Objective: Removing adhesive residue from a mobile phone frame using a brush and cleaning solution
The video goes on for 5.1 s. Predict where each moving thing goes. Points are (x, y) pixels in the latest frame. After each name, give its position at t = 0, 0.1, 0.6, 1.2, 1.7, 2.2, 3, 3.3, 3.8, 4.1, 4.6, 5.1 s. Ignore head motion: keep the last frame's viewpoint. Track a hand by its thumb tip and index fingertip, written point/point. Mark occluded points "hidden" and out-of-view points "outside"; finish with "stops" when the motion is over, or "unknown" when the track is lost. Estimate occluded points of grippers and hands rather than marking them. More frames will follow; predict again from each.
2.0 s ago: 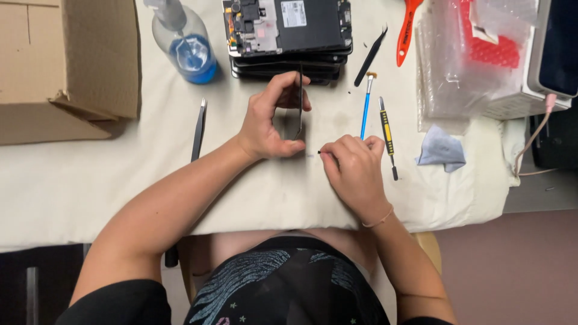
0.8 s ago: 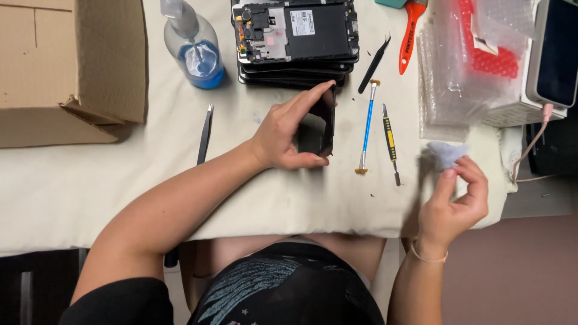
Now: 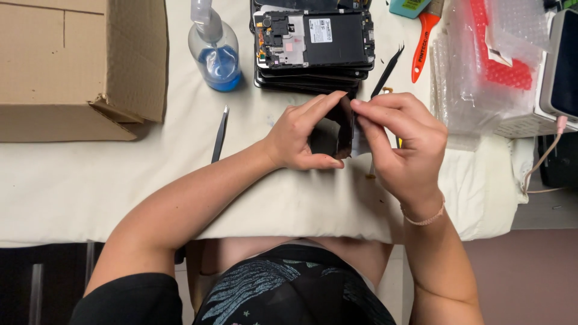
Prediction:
thin phone screen panel: (343, 126) (344, 127) (342, 127) (334, 148) (331, 142) (334, 137) (344, 130) (351, 118) stops
small pale blue cloth: (359, 140) (360, 143) (365, 172) (438, 173) stops
blue double-ended brush: (386, 91) (386, 91) (386, 91) (386, 91) outside outside (556, 26) (433, 116) (405, 126) (402, 131) (398, 135) (416, 137)
left hand: (341, 168)/(343, 93) (341, 169)/(343, 93) (342, 166)/(343, 88) (342, 169)/(325, 101) (316, 156)/(327, 138) (313, 151)/(331, 132) (321, 145)/(342, 123) (333, 136)/(351, 112) (331, 136)/(351, 112) (330, 139)/(350, 114) (329, 140)/(352, 116) (334, 139)/(352, 118)
right hand: (361, 111)/(356, 105) (362, 119)/(353, 113) (388, 170)/(369, 161) (368, 150)/(386, 158) outside outside (424, 65)/(436, 62) (362, 128)/(357, 128) (350, 132)/(346, 130) (346, 135)/(342, 135) (339, 140)/(337, 139) (351, 128)/(344, 127)

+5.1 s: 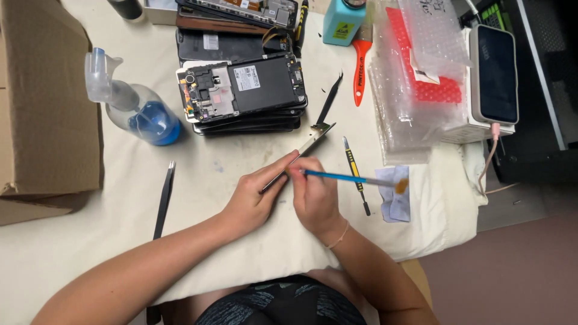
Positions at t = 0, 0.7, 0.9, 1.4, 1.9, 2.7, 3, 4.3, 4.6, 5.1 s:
blue double-ended brush: (347, 178) (357, 170) (352, 174) (400, 123) (405, 125) (404, 124) (393, 127) (344, 179) (334, 182) (329, 188)
right hand: (296, 166)/(290, 165) (306, 159)/(301, 160) (300, 161)/(298, 163) (343, 122)/(334, 127) (352, 120)/(342, 122) (349, 122)/(340, 126) (339, 126)/(329, 132) (286, 169)/(285, 171) (283, 170)/(280, 172) (277, 178)/(275, 179)

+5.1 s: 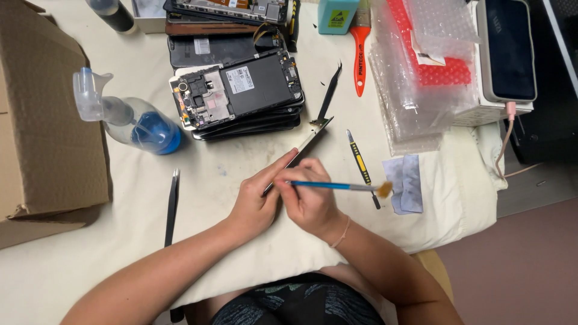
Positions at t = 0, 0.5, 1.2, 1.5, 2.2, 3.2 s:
blue double-ended brush: (332, 186) (321, 221) (351, 184) (356, 184) (360, 183) (358, 156)
right hand: (279, 180)/(277, 181) (269, 196)/(265, 193) (288, 176)/(283, 177) (292, 176)/(287, 177) (296, 166)/(291, 167) (297, 162)/(293, 164)

